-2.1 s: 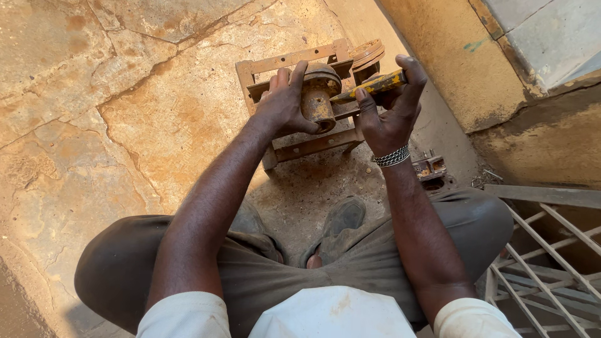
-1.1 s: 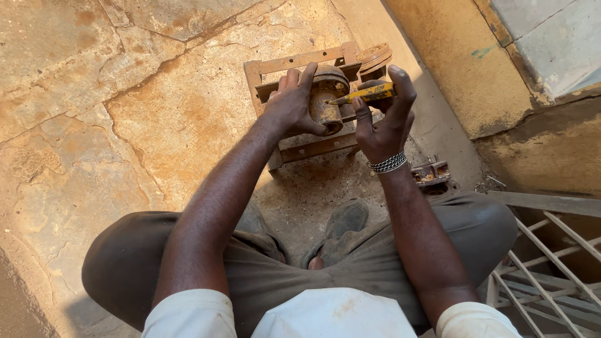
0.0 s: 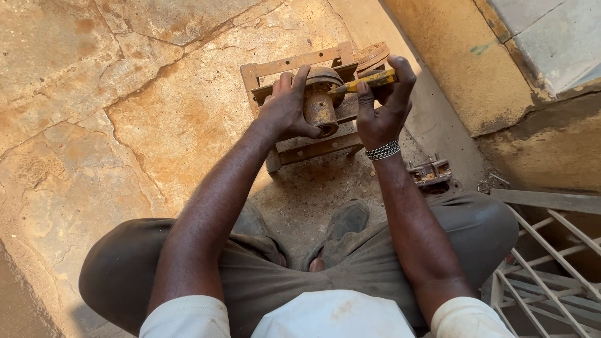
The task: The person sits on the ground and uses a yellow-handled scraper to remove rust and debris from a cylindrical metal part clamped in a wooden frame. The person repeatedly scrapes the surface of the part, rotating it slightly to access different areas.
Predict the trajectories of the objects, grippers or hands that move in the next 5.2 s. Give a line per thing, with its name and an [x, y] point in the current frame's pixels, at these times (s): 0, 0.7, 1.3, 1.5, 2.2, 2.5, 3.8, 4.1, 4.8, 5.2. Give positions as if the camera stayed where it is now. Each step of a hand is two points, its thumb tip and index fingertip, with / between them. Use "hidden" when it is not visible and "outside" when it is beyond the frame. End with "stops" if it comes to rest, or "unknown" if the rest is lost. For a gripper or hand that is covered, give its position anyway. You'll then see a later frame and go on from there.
yellow-handled scraper: [366, 83] [345, 87] [326, 96] [337, 95] [329, 102] [331, 98] [357, 76] [352, 80] [373, 94] [342, 104]
left hand: [315, 137]/[306, 66] [315, 139]/[306, 67] [317, 141]/[312, 66] [319, 139]/[311, 67] [321, 141]/[312, 66] [318, 141]/[310, 68] [321, 134]/[283, 70] [320, 132]/[292, 75] [323, 138]/[301, 71] [321, 140]/[300, 74]
right hand: [356, 83]/[380, 63] [345, 89]/[363, 69] [326, 98]/[337, 85] [332, 95]/[343, 84] [332, 100]/[341, 90] [334, 101]/[346, 90] [352, 78]/[372, 58] [348, 86]/[366, 66] [357, 92]/[378, 81] [344, 99]/[356, 90]

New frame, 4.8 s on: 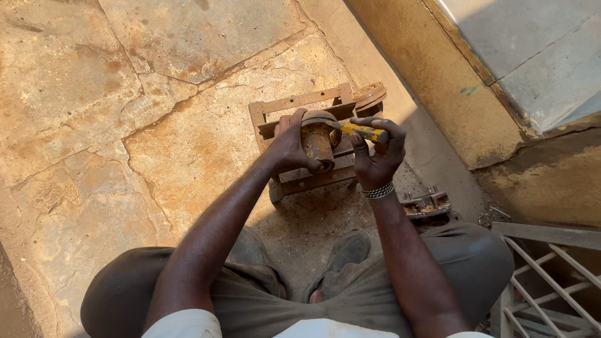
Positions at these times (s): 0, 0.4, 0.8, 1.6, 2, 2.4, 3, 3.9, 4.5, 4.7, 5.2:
yellow-handled scraper: [362, 131] [335, 139] [336, 137] [342, 140] [323, 142] [320, 141] [336, 133] [343, 126] [335, 138] [342, 133] [337, 134]
rusty cylindrical metal part with flange: [318, 140] [318, 142] [318, 144] [320, 143] [318, 143] [314, 142] [316, 139] [306, 139] stops
left hand: [322, 169]/[301, 107] [320, 171]/[301, 109] [322, 167]/[299, 109] [326, 167]/[294, 103] [325, 165]/[296, 101] [326, 161]/[290, 103] [324, 161]/[299, 115] [306, 177]/[284, 112] stops
right hand: [347, 130]/[366, 120] [336, 135]/[347, 127] [333, 136]/[341, 127] [330, 141]/[340, 133] [328, 143]/[337, 136] [326, 143]/[333, 132] [335, 135]/[347, 128] [343, 127]/[352, 120] [338, 130]/[342, 127] [346, 128]/[354, 123] [338, 127]/[347, 117]

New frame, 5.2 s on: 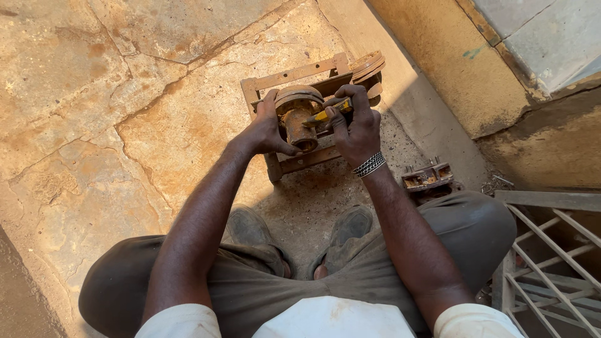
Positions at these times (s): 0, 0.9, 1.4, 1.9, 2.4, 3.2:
right hand: [330, 105]/[338, 94] [330, 102]/[341, 90] [326, 103]/[345, 86] [315, 111]/[343, 79] [330, 115]/[359, 88] [324, 115]/[349, 94]

